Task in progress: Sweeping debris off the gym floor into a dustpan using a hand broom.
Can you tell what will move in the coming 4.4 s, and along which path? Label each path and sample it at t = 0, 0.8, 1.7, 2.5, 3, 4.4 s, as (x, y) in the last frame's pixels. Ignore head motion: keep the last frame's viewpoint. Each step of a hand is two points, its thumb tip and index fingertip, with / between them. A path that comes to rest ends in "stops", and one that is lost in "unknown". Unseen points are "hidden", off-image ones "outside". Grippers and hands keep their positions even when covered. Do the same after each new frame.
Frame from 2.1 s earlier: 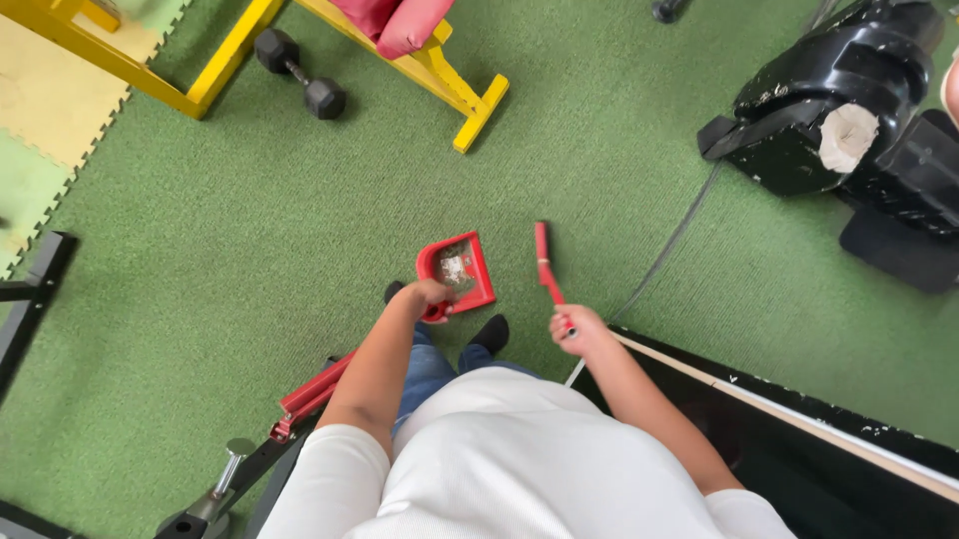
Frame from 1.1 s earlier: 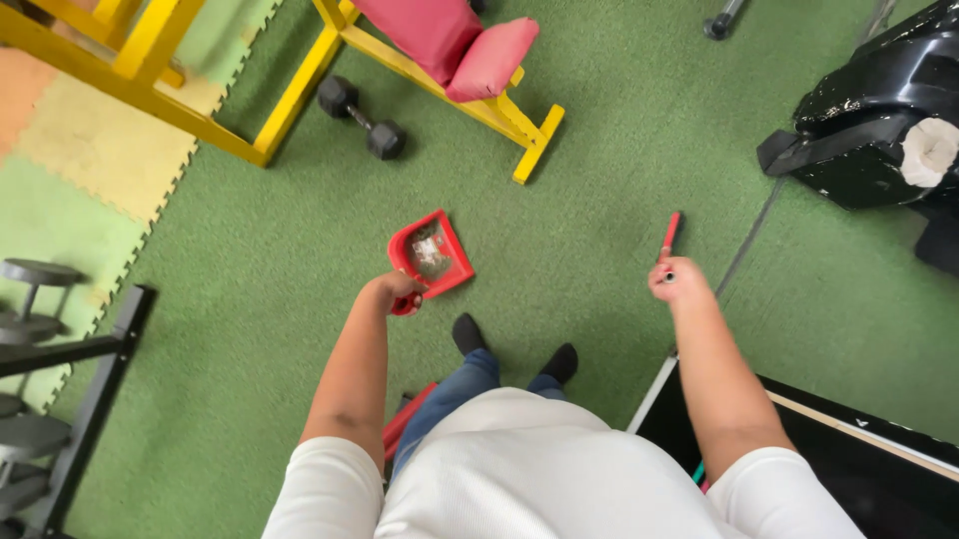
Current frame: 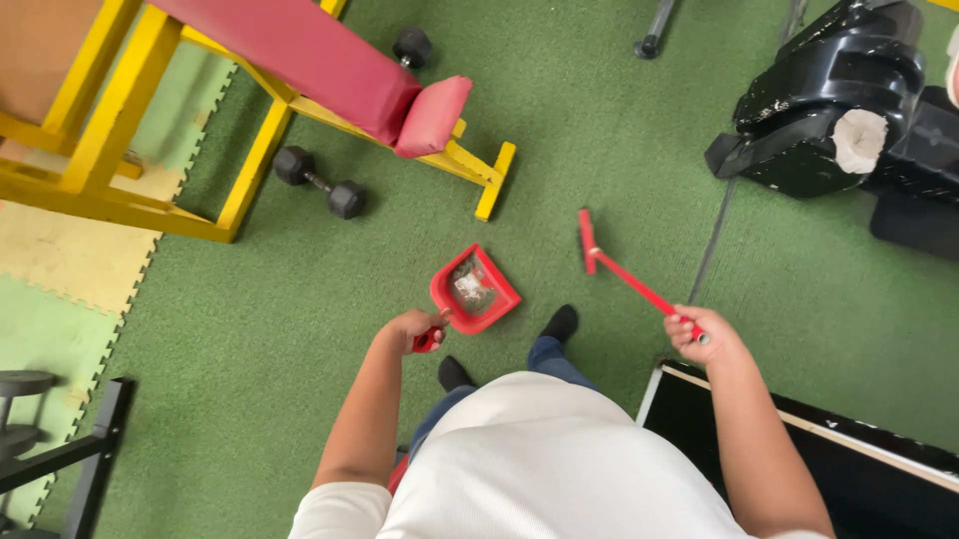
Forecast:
red long-handled dustpan: (472, 290) (547, 242) (607, 117) (581, 69) (580, 62) (606, 80)
red broom with black bristles: (622, 274) (612, 250) (820, 236) (616, 80) (665, 7) outside
left hand: (448, 320)/(446, 322) (548, 268)/(542, 268) (589, 144)/(584, 146) (587, 100)/(584, 102) (574, 102)/(570, 106) (626, 108)/(629, 113)
right hand: (676, 306)/(673, 312) (619, 290)/(624, 290) (865, 263)/(866, 267) (636, 120)/(638, 121) (713, 54)/(703, 60) outside

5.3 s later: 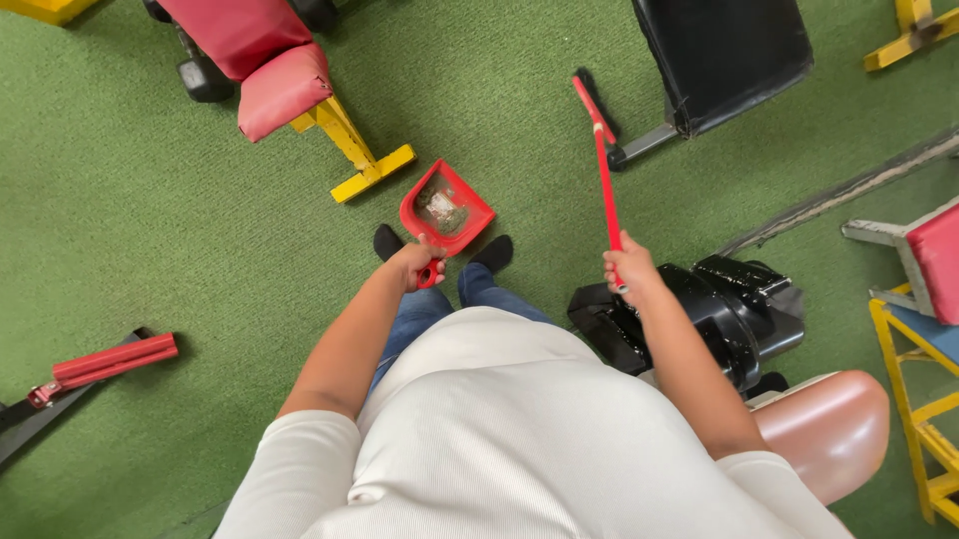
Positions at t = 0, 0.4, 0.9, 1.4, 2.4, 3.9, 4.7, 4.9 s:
red long-handled dustpan: (445, 211) (442, 211) (446, 210) (460, 201) outside stops
red broom with black bristles: (605, 172) (522, 251) (599, 180) (540, 242) (631, 47) (527, 52) (517, 55) (551, 37)
left hand: (446, 249)/(444, 252) (439, 246)/(437, 249) (444, 247)/(441, 249) (471, 239)/(467, 239) (447, 49)/(443, 56) (447, 24)/(439, 17) (445, 25)/(441, 26) (443, 25)/(438, 27)
right hand: (602, 257)/(616, 228) (582, 314)/(577, 285) (594, 261)/(602, 236) (583, 306)/(582, 285) (603, 102)/(610, 99) (579, 138)/(579, 126) (542, 132)/(552, 116) (594, 124)/(599, 113)

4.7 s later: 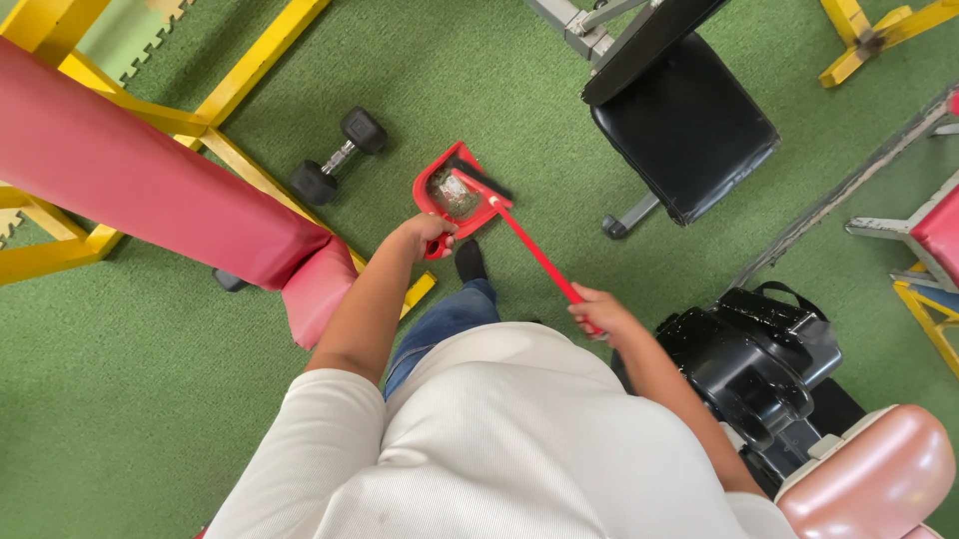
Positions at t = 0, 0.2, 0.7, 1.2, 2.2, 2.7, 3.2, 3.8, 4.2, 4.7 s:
red long-handled dustpan: (456, 193) (456, 193) (453, 193) (451, 194) (436, 207) (435, 209) (432, 212) (422, 213) (424, 216) (427, 222)
red broom with black bristles: (527, 243) (555, 226) (550, 229) (565, 194) (536, 214) (547, 207) (519, 246) (515, 189) (498, 226) (475, 28)
left hand: (457, 227)/(454, 230) (454, 226)/(451, 229) (456, 228)/(452, 229) (454, 225)/(451, 228) (455, 245)/(450, 247) (450, 247)/(445, 248) (451, 247)/(447, 249) (445, 253)/(442, 255) (447, 253)/(446, 255) (455, 257)/(458, 262)
right hand: (570, 309)/(571, 282) (616, 301)/(613, 276) (568, 295)/(569, 272) (595, 279)/(599, 248) (560, 287)/(566, 254) (598, 285)/(598, 253) (573, 308)/(569, 276) (557, 259)/(554, 233) (597, 245)/(580, 228) (521, 56)/(516, 48)

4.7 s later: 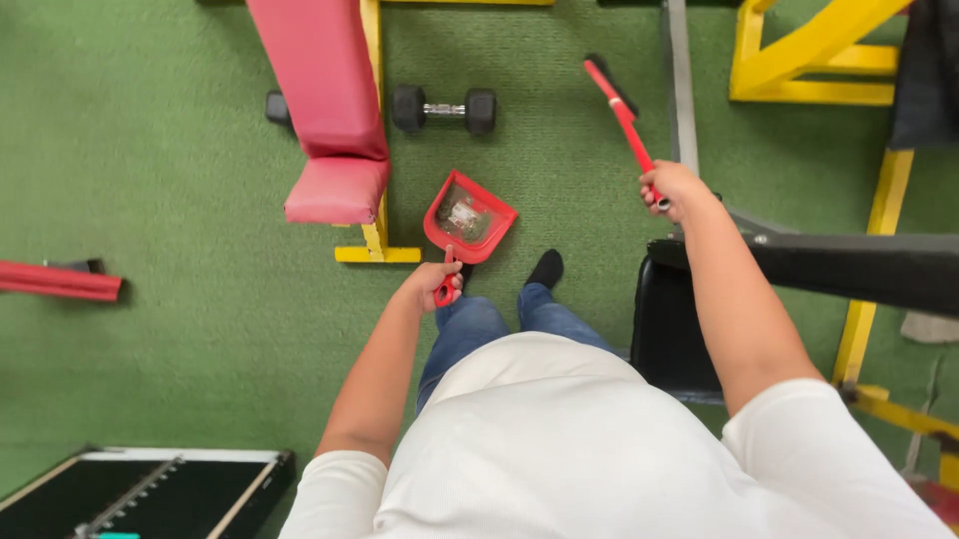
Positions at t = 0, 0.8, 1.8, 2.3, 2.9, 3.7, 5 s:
red long-handled dustpan: (466, 220) (474, 230) (572, 49) outside outside outside outside
red broom with black bristles: (629, 132) (537, 257) (665, 55) (632, 30) outside outside outside
left hand: (460, 263)/(459, 268) (482, 258)/(480, 263) (565, 93)/(560, 96) (548, 31)/(544, 33) (549, 45)/(545, 48) outside outside
right hand: (640, 179)/(642, 171) (607, 304)/(594, 275) (681, 104)/(684, 106) (601, 89)/(608, 77) (663, 44)/(675, 41) outside outside

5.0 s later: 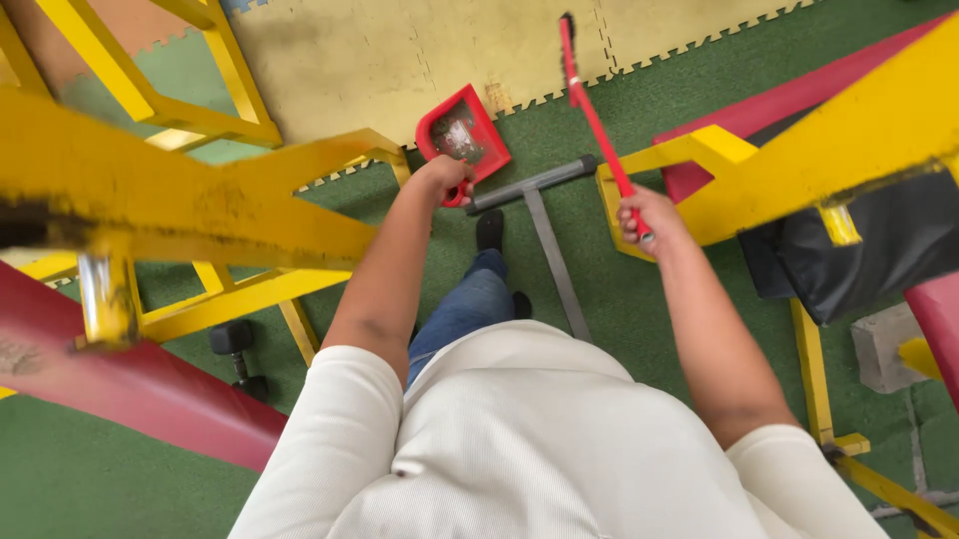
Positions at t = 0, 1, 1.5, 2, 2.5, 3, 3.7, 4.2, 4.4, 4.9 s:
red long-handled dustpan: (460, 138) (456, 112) (430, 16) outside outside outside outside outside outside outside
red broom with black bristles: (595, 126) (519, 144) outside outside outside outside outside outside outside outside
left hand: (475, 174)/(472, 176) (437, 113)/(432, 114) (405, 40)/(399, 39) (419, 12)/(411, 8) outside (411, 0)/(406, 4) outside outside outside outside
right hand: (622, 201)/(620, 184) (563, 205)/(563, 180) (584, 68)/(595, 44) (553, 9)/(554, 8) outside outside outside outside outside outside

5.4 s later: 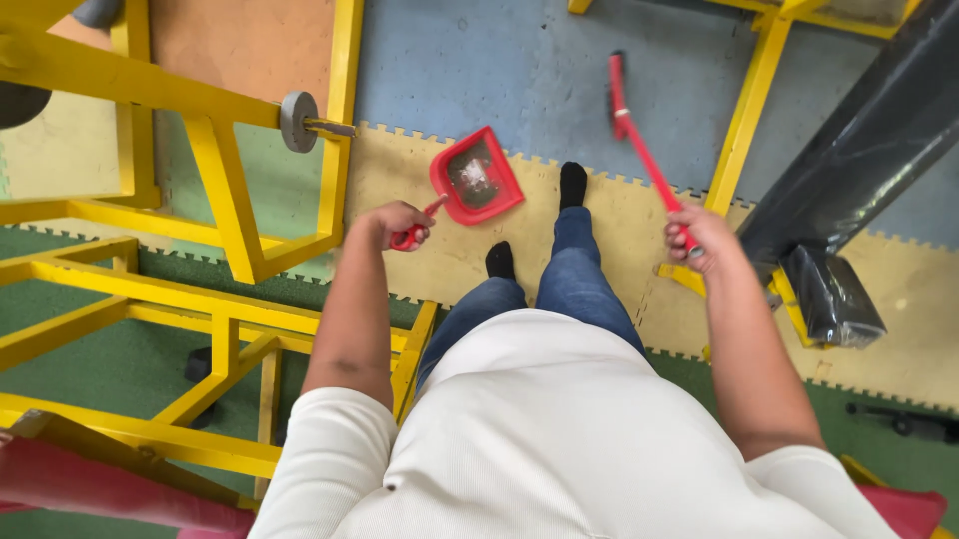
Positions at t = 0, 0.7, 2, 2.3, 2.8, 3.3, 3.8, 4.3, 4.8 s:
red long-handled dustpan: (474, 178) (501, 152) (471, 215) (462, 223) (434, 281) (428, 292) (403, 244) (382, 175) (388, 163)
red broom with black bristles: (643, 151) (588, 147) (518, 181) (519, 142) (487, 77) (467, 251) (466, 23) outside (407, 61)
left hand: (434, 223)/(427, 226) (486, 196)/(483, 198) (479, 248)/(478, 246) (468, 276)/(471, 270) (454, 317)/(452, 310) (442, 320)/(443, 322) (417, 277)/(421, 278) (405, 201)/(405, 204) (401, 191)/(403, 193)
right hand: (670, 216)/(670, 207) (620, 203)/(608, 184) (587, 184)/(566, 175) (602, 111)/(578, 102) (523, 100)/(527, 95) (529, 227)/(513, 213) (508, 21)/(516, 13) outside (462, 3)/(453, 17)

